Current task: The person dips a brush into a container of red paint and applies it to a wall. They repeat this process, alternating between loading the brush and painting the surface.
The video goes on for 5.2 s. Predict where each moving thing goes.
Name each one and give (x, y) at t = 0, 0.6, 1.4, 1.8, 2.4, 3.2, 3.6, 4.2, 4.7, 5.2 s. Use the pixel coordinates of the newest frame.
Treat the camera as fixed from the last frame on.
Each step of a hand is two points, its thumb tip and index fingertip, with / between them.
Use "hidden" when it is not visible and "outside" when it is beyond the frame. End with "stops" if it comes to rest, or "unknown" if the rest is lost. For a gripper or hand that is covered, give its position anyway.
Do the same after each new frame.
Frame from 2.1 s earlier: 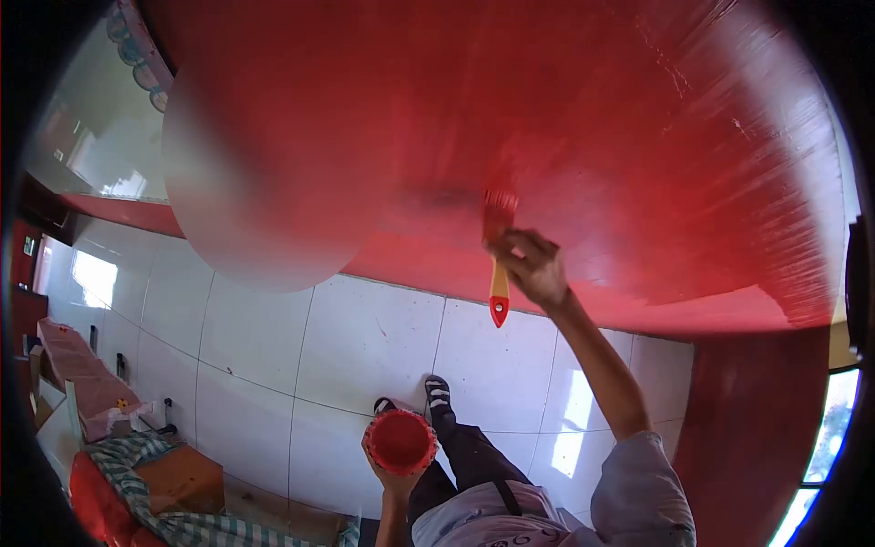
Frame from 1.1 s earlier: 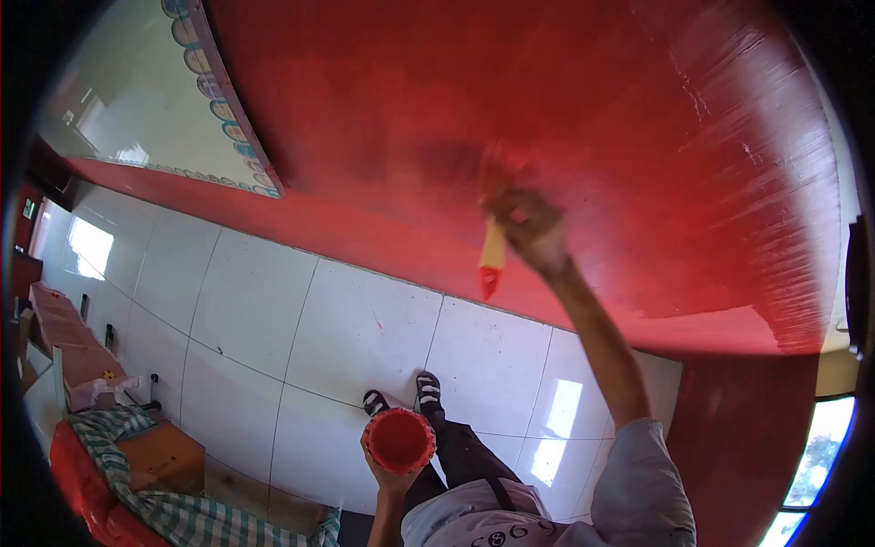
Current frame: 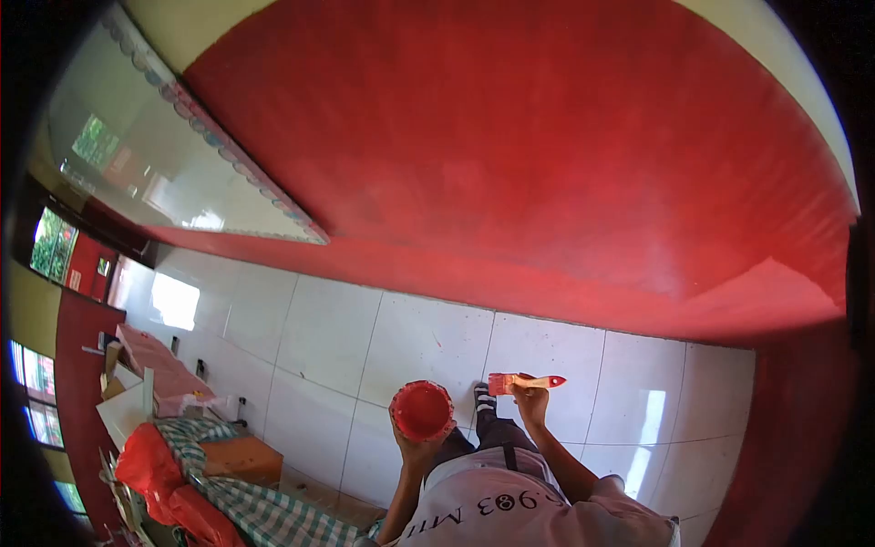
small round red paint container: (422, 412) (481, 490) (588, 518) (688, 491) (752, 447) (785, 378) (792, 375) (791, 373) (794, 376) (788, 380)
paintbrush with red-tipped wooden handle: (525, 383) (584, 442) (658, 501) (735, 467) (775, 438) (817, 371) (812, 365) stops
left hand: (455, 425)/(404, 395) (509, 502)/(470, 476) (602, 532)/(589, 504) (695, 505)/(691, 476) (754, 462)/(760, 431) (789, 393)/(788, 360) (798, 387)/(795, 358) (797, 384)/(793, 356) (798, 385)/(795, 360) (792, 389)/(788, 366)
right hand: (513, 384)/(517, 376) (584, 447)/(579, 439) (658, 505)/(657, 497) (737, 475)/(739, 462) (777, 442)/(779, 429) (811, 376)/(816, 365) (805, 373)/(807, 363) (805, 374)/(807, 363) (814, 371)/(817, 359) (813, 365)/(816, 353)

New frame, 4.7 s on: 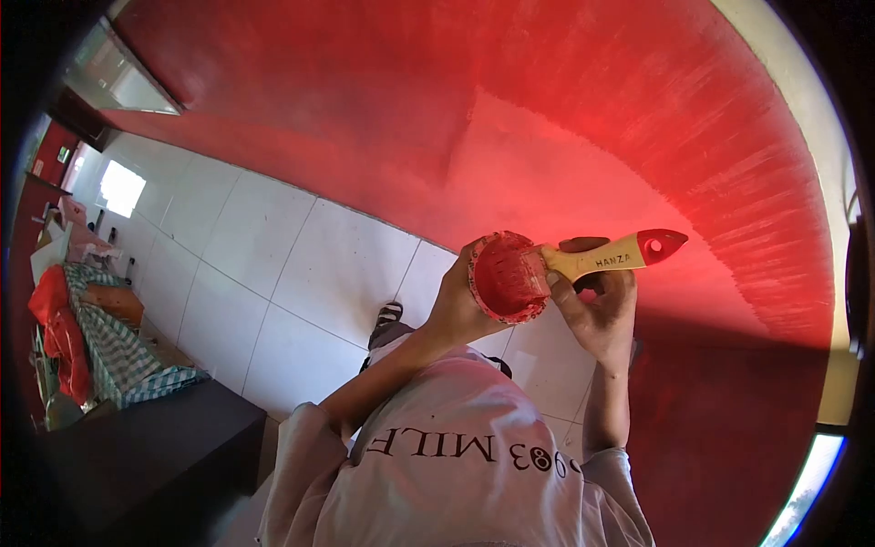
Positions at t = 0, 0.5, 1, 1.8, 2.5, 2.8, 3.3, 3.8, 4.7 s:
small round red paint container: (507, 278) (501, 288) (444, 238) stops
paintbrush with red-tipped wooden handle: (576, 263) (587, 277) (497, 232) (478, 235) (513, 172) (526, 148) (509, 157) (523, 147) (550, 75)
left hand: (533, 313)/(501, 239) (527, 320)/(492, 253) (468, 261)/(441, 216) (463, 254)/(446, 227) stops
right hand: (553, 277)/(560, 246) (580, 280)/(598, 260) (498, 237)/(505, 224) (481, 238)/(481, 230) (519, 172)/(504, 168) (526, 153)/(519, 149) (515, 153)/(505, 150) (527, 136)/(519, 132) (550, 88)/(540, 76)

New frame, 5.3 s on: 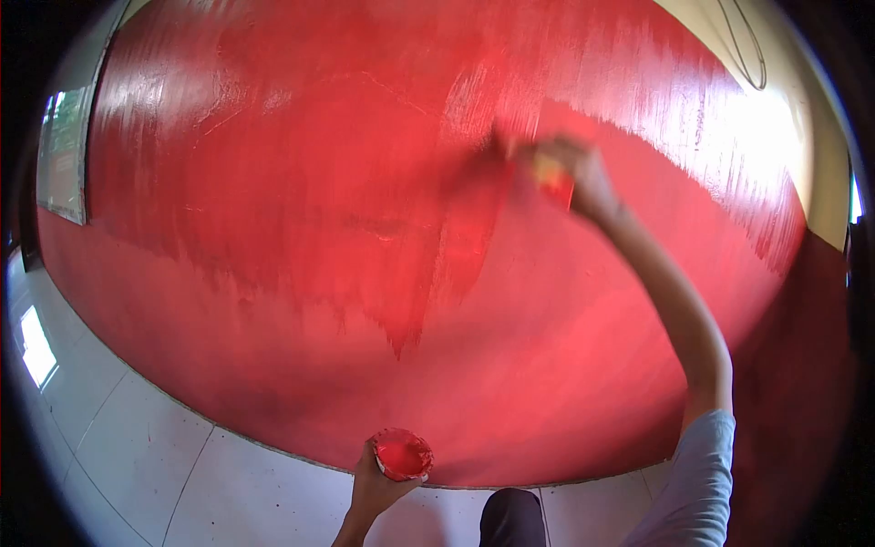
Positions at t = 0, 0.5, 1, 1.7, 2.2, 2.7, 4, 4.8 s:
small round red paint container: (402, 455) (405, 455) (405, 456) (400, 453) (385, 450) (369, 450) (371, 453) (377, 455)
paintbrush with red-tipped wooden handle: (539, 161) (551, 156) (551, 125) (467, 258) (452, 327) (447, 319) (452, 296) (515, 284)
left hand: (426, 478)/(388, 437) (429, 481)/(393, 439) (428, 479)/(392, 438) (425, 479)/(386, 434) (411, 473)/(370, 432) (400, 472)/(356, 431) (399, 475)/(358, 435) (404, 477)/(366, 438)
right hand: (540, 161)/(525, 151) (549, 162)/(535, 149) (547, 134)/(536, 117) (473, 248)/(451, 242) (466, 312)/(434, 305) (454, 317)/(436, 306) (455, 309)/(436, 305) (502, 283)/(491, 277)

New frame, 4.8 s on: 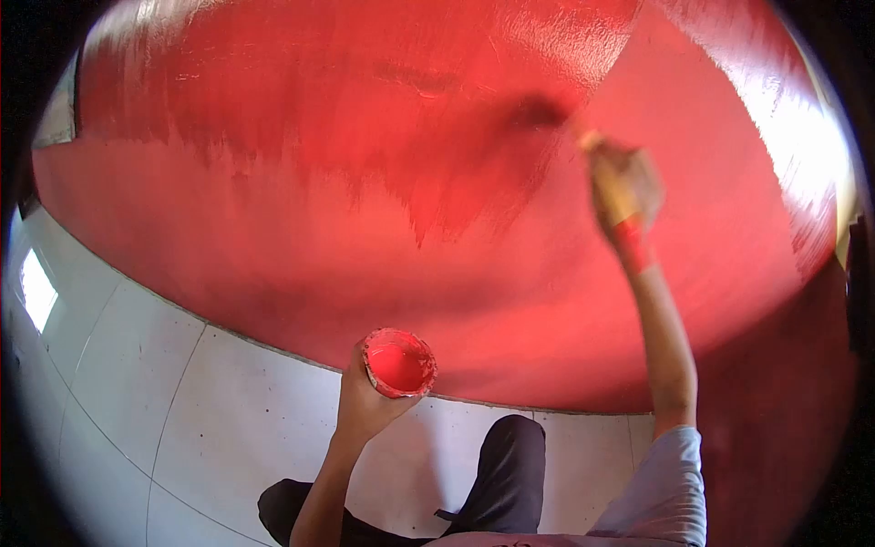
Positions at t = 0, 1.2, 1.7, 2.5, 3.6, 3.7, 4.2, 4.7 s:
paintbrush with red-tipped wooden handle: (603, 174) (477, 298) (464, 266) (677, 13) (631, 32) (562, 158) outside (469, 312)
right hand: (586, 170)/(579, 159) (482, 291)/(471, 283) (468, 266)/(453, 256) (659, 19)/(651, 4) (625, 40)/(616, 20) (564, 169)/(551, 149) outside (464, 312)/(455, 293)

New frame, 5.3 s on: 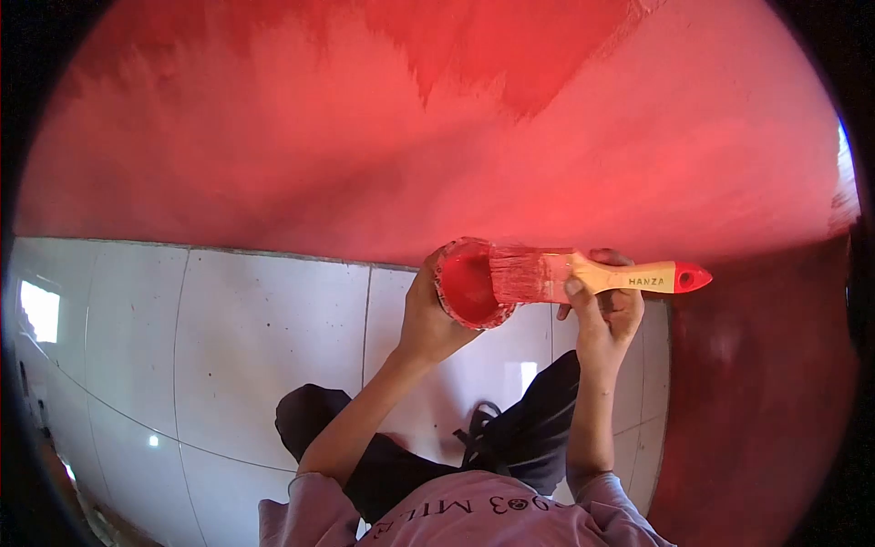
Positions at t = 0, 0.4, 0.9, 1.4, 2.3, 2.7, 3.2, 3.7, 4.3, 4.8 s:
small round red paint container: (473, 283) (500, 300) (498, 296) (506, 296) (493, 291) (489, 287) (485, 288) (485, 288) (492, 289) (469, 298)
paintbrush with red-tipped wooden handle: (592, 276) (566, 285) (553, 279) (555, 272) (571, 266) (597, 280) (583, 327) (624, 323) (584, 316) (545, 300)
left hand: (508, 312)/(462, 248) (523, 324)/(488, 265) (520, 322)/(488, 263) (526, 320)/(494, 263) (519, 319)/(479, 254) (514, 317)/(475, 255) (511, 318)/(468, 255) (512, 319)/(467, 253) (516, 321)/(482, 253) (493, 331)/(471, 279)
right hand: (570, 280)/(586, 257) (537, 297)/(541, 273) (527, 294)/(530, 268) (534, 290)/(533, 264) (560, 268)/(564, 248) (578, 282)/(598, 257) (579, 331)/(614, 312) (604, 333)/(648, 315) (584, 319)/(592, 302) (559, 305)/(553, 301)

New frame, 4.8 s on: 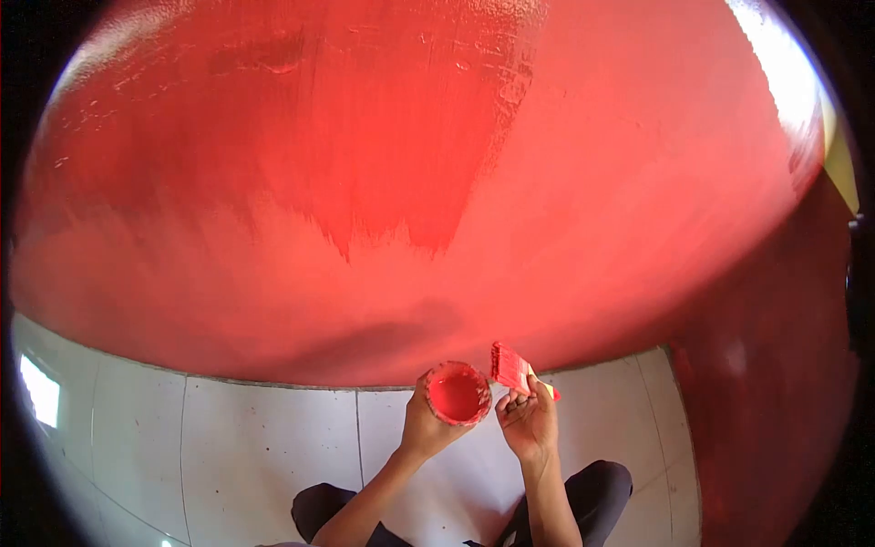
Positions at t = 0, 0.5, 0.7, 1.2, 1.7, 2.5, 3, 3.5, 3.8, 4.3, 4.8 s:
small round red paint container: (457, 392) (467, 415) (469, 413) (476, 405) (487, 404) (465, 413) (461, 413) (462, 405) (464, 403) stops
paintbrush with red-tipped wooden handle: (522, 376) (520, 368) (524, 359) (524, 358) (541, 344) (655, 110) outside outside (592, 39) (588, 28) (593, 44)
left hand: (484, 414)/(455, 376) (499, 426)/(449, 400) (503, 422)/(454, 402) (507, 413)/(462, 394) (520, 407)/(467, 397) (507, 413)/(447, 401) (503, 419)/(436, 401) (501, 415)/(435, 397) (503, 413)/(437, 393) (507, 416)/(438, 398) (508, 414)/(446, 392)
right hand: (535, 377)/(529, 375) (530, 369)/(523, 367) (535, 365)/(524, 360) (529, 362)/(522, 358) (549, 346)/(541, 345) (645, 108)/(647, 88) outside (608, 18)/(591, 10) (605, 34)/(588, 13) (595, 29)/(582, 11) (601, 37)/(587, 19)

